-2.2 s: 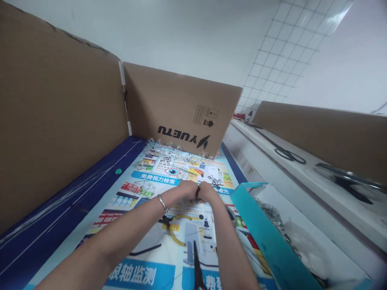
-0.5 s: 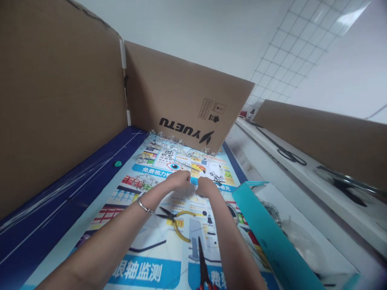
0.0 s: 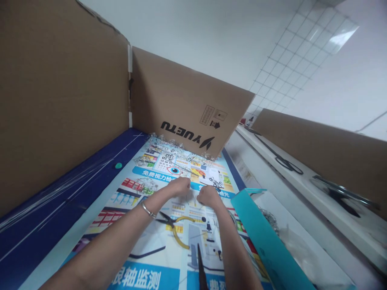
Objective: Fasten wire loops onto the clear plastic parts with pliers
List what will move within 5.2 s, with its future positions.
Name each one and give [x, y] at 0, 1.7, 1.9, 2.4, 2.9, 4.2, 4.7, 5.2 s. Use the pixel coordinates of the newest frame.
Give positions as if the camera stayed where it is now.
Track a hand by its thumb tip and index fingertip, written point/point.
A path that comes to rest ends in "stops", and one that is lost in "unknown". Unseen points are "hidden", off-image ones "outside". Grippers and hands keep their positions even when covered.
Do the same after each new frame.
thin metal wire loop: [195, 198] [204, 202] [201, 200] [202, 200] [202, 202] [197, 201] [196, 201] [191, 202]
left hand: [186, 191]/[188, 191] [193, 197]/[195, 195] [194, 196]/[195, 195] [194, 197]/[195, 196] [195, 197]/[195, 195] [182, 197]/[184, 197] [183, 201]/[182, 197] [182, 194]/[183, 189]
right hand: [201, 198]/[201, 199] [213, 203]/[214, 209] [208, 199]/[209, 207] [209, 203]/[209, 210] [212, 210]/[210, 210] [200, 201]/[201, 197] [199, 200]/[201, 197] [197, 205]/[198, 203]

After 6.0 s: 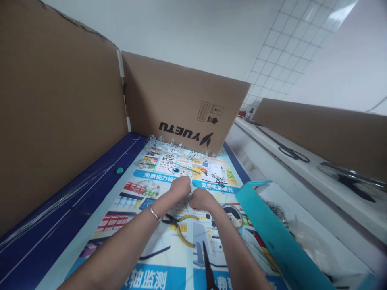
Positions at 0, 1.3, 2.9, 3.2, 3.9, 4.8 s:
left hand: [187, 188]/[187, 185] [186, 203]/[187, 198] [182, 194]/[183, 192] [184, 193]/[185, 192] unknown
right hand: [193, 205]/[194, 205] [200, 193]/[200, 195] [188, 200]/[189, 200] [186, 202]/[188, 200] [170, 202]/[171, 205] [147, 230]/[150, 230]

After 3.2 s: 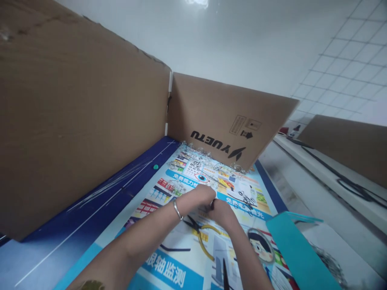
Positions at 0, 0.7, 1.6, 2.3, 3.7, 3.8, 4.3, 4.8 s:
right hand: [209, 212]/[211, 210] [195, 207]/[196, 210] [172, 225]/[174, 227] [172, 225]/[174, 227] [188, 193]/[186, 194] stops

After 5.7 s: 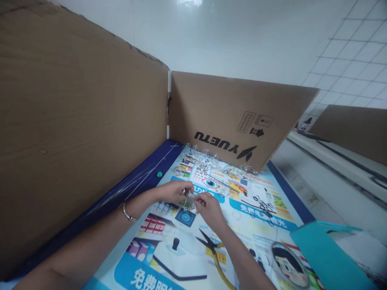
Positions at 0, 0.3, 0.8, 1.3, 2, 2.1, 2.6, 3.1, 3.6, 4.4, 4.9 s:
cluster of clear plastic parts: [189, 201] [189, 202] [190, 203] [191, 203] [193, 205] [193, 205] [194, 207] [193, 205] [194, 198] [198, 193] [197, 198]
left hand: [181, 197]/[191, 195] [184, 197]/[192, 201] [185, 198]/[190, 201] [187, 198]/[192, 201] [192, 200]/[196, 202] [192, 201]/[196, 203] [191, 202]/[195, 207] [189, 198]/[194, 201] [189, 192]/[194, 193] [192, 190]/[195, 191] [196, 194]/[199, 193]
right hand: [197, 203]/[194, 203] [198, 200]/[196, 200] [198, 200]/[196, 200] [197, 201]/[196, 200] [200, 201]/[196, 199] [200, 202]/[196, 199] [198, 203]/[195, 200] [200, 201]/[196, 195] [203, 195]/[204, 195] [204, 196]/[206, 187] [200, 201]/[201, 189]

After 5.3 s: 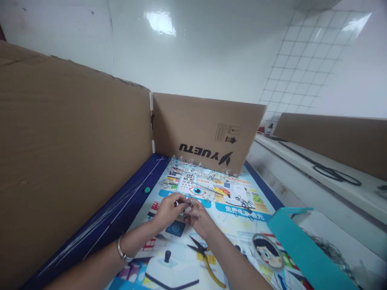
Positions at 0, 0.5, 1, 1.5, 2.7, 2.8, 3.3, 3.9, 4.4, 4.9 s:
cluster of clear plastic parts: [188, 208] [186, 206] [186, 206] [186, 208] [186, 207] [186, 207] [185, 208] [183, 205] [181, 207] [179, 210]
left hand: [183, 204]/[186, 203] [179, 201]/[182, 201] [179, 202]/[183, 201] [180, 205]/[183, 201] [179, 206]/[186, 199] [180, 206]/[187, 200] [179, 206]/[188, 205] [176, 204]/[183, 206] [175, 205]/[180, 208] [174, 208]/[178, 210]

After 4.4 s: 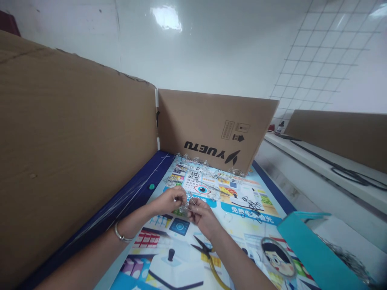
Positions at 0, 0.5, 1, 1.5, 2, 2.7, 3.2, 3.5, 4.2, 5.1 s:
cluster of clear plastic parts: [186, 205] [184, 209] [182, 208] [183, 207] [185, 211] [180, 209] [182, 206] [183, 208] stops
left hand: [179, 203]/[185, 207] [179, 206]/[183, 209] [177, 204]/[181, 207] [176, 203]/[181, 206] [176, 206]/[182, 211] [170, 202]/[173, 210] [175, 204]/[177, 210] [175, 205]/[177, 212] [172, 206]/[175, 213] [169, 205]/[175, 213]

